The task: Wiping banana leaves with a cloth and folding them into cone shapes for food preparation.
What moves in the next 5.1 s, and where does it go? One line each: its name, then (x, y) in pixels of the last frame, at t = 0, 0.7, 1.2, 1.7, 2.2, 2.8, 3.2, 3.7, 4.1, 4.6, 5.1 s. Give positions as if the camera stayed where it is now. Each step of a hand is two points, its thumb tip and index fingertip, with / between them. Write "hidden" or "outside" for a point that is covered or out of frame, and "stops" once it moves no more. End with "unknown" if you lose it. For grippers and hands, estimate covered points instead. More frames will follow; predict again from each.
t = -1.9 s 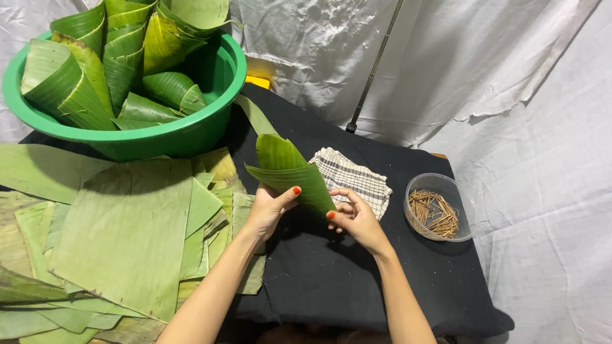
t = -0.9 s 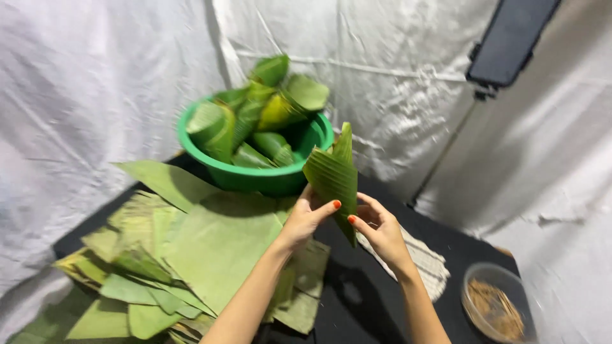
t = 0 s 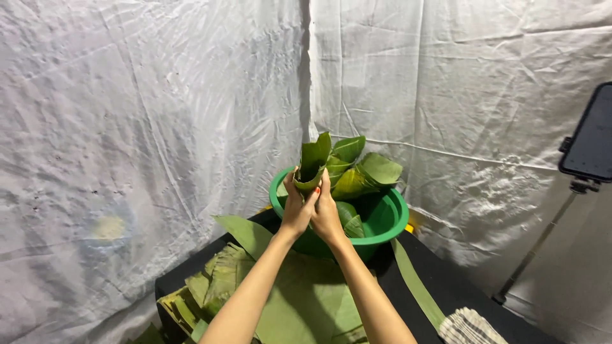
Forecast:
rolled banana leaf cone: (312, 168) (285, 180) (293, 190) stops
pale green banana leaf piece: (345, 309) (345, 309) (345, 309) (345, 309) (346, 302) (374, 301) (351, 315) (291, 290) stops
left hand: (320, 185)/(296, 166) (288, 189)/(275, 188) (244, 248)/(234, 238) (232, 311)/(234, 299) (254, 312)/(232, 282) (252, 311)/(248, 290) (247, 302)/(247, 296) (238, 297)/(241, 290) (250, 314)/(242, 296) stops
right hand: (303, 198)/(323, 163) (285, 200)/(293, 182) (306, 234)/(297, 220) (353, 306)/(357, 296) (345, 308)/(357, 303) (430, 285)/(434, 278) (409, 259)/(411, 247) (349, 305)/(351, 296) (363, 318)/(362, 317) (369, 313)/(370, 307) (369, 335)/(372, 332)

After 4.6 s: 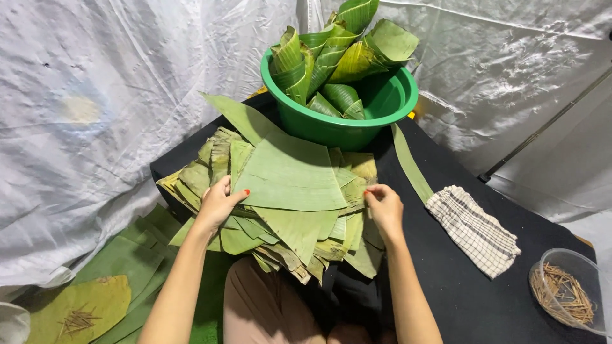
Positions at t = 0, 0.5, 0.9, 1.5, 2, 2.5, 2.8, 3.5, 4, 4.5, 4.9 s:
yellowed banana leaf sheet: hidden hidden hidden (361, 195) (382, 205) (401, 156) (339, 186) (294, 197) stops
glossy green banana leaf piece: hidden hidden hidden hidden (363, 224) (363, 224) (369, 222) (378, 217) (457, 200) (415, 169) (306, 148)
left hand: (246, 196)/(240, 183) (249, 196)/(242, 183) (248, 196)/(243, 183) (248, 194)/(239, 183) (245, 192)/(236, 182) (243, 193)/(230, 178) (235, 179)/(227, 170) (246, 189)/(227, 168) (240, 194)/(243, 183) (243, 190)/(248, 184) (234, 176)/(248, 178)
right hand: (366, 195)/(366, 191) (363, 214)/(366, 211) (369, 211)/(373, 192) (364, 202)/(365, 201) (401, 187)/(397, 180) (512, 158)/(510, 136) (385, 171)/(382, 163) (389, 212)/(392, 210) (543, 205)/(546, 193) (501, 151)/(504, 134) (391, 153)/(393, 143)

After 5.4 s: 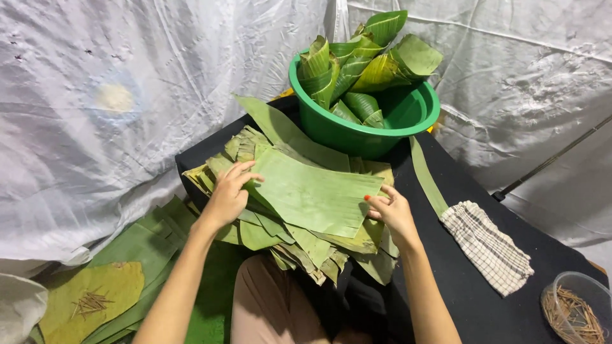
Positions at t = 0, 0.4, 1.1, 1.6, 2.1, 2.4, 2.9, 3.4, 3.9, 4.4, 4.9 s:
glossy green banana leaf piece: (314, 194) (348, 198) (489, 309) (482, 296) stops
white checkered cloth: (487, 247) (487, 247) (487, 247) (487, 247) (504, 241) (493, 241) outside (466, 281) (461, 284) (488, 302) (503, 311)
left hand: (239, 187)/(264, 175) (260, 204)/(280, 204) (395, 267)/(416, 283) (432, 284)/(428, 252) (426, 267)/(419, 242) (426, 269)/(418, 242) (423, 270)/(417, 242) (417, 267)/(415, 245) stops
right hand: (368, 198)/(380, 186) (402, 205)/(406, 190) (524, 343)/(542, 326) (509, 296)/(523, 291) (510, 231)/(497, 220) (461, 241)/(484, 230) outside (429, 275)/(432, 255) (426, 278)/(428, 256) (453, 286)/(462, 271) (472, 296)/(477, 277)

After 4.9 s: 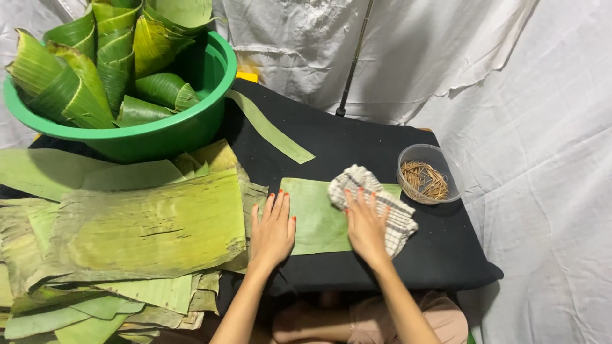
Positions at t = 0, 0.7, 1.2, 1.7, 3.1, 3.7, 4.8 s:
white checkered cloth: (373, 208) (347, 129) (344, 148) (344, 148) (345, 120) (335, 202) (333, 198)
left hand: (293, 218)/(287, 197) (291, 219)/(285, 197) (287, 210)/(281, 190) (294, 186)/(292, 178) (297, 222)/(280, 184) (286, 201)/(281, 181) (286, 200)/(279, 181)
right hand: (349, 212)/(346, 193) (359, 150)/(351, 133) (349, 196)/(348, 179) (373, 187)/(368, 181) (364, 139)/(364, 123) (313, 210)/(313, 189) (307, 200)/(319, 181)

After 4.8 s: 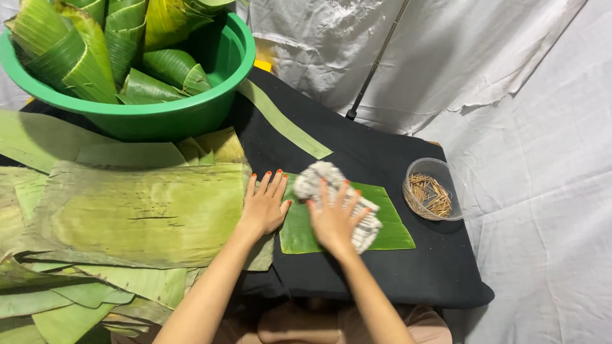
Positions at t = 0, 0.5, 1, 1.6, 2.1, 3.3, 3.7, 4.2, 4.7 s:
glossy green banana leaf piece: (342, 214) (342, 214) (342, 214) (342, 214) (342, 214) (339, 191) (335, 195) (331, 199) (315, 204)
white checkered cloth: (337, 204) (364, 139) (359, 152) stops
left hand: (289, 201)/(283, 179) (294, 205)/(281, 171) (294, 204)/(276, 175) (296, 207)/(275, 173) (295, 211)/(280, 188) (287, 202)/(305, 186) (288, 207)/(293, 203) (290, 193)/(288, 208) (302, 194)/(298, 204)
right hand: (310, 203)/(323, 184) (360, 149)/(354, 129) (363, 204)/(378, 190) (355, 219)/(380, 186) (355, 220)/(381, 183) (385, 224)/(395, 210) (370, 199)/(388, 187) (368, 199)/(371, 193) (310, 240)/(311, 223)

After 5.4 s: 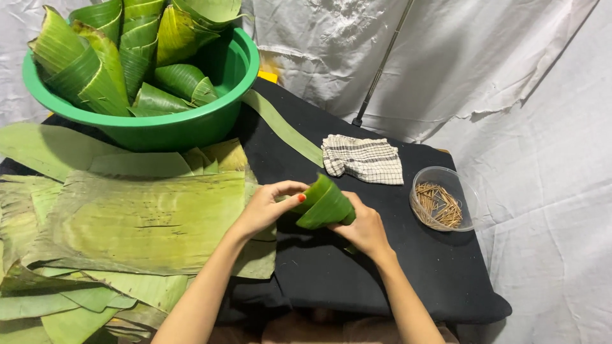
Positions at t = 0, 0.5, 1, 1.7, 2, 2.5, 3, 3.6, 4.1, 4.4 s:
glossy green banana leaf piece: (326, 204) (316, 213) (318, 202) (318, 199) (315, 199) (314, 200) (314, 199) stops
left hand: (303, 198)/(309, 188) (310, 196)/(315, 203) (303, 188)/(314, 199) (309, 196)/(311, 217) (321, 206)/(318, 209) (315, 198)/(315, 201) (326, 222)/(320, 211) (322, 214)/(317, 201) (320, 210)/(318, 209) (322, 225)/(318, 213)
right hand: (326, 227)/(337, 196) (315, 233)/(328, 195) (312, 229)/(331, 188) (312, 223)/(330, 186) (309, 230)/(330, 186) (312, 245)/(324, 189) (301, 240)/(323, 186) (335, 213)/(328, 196) (337, 207)/(330, 192) (336, 206)/(324, 193)

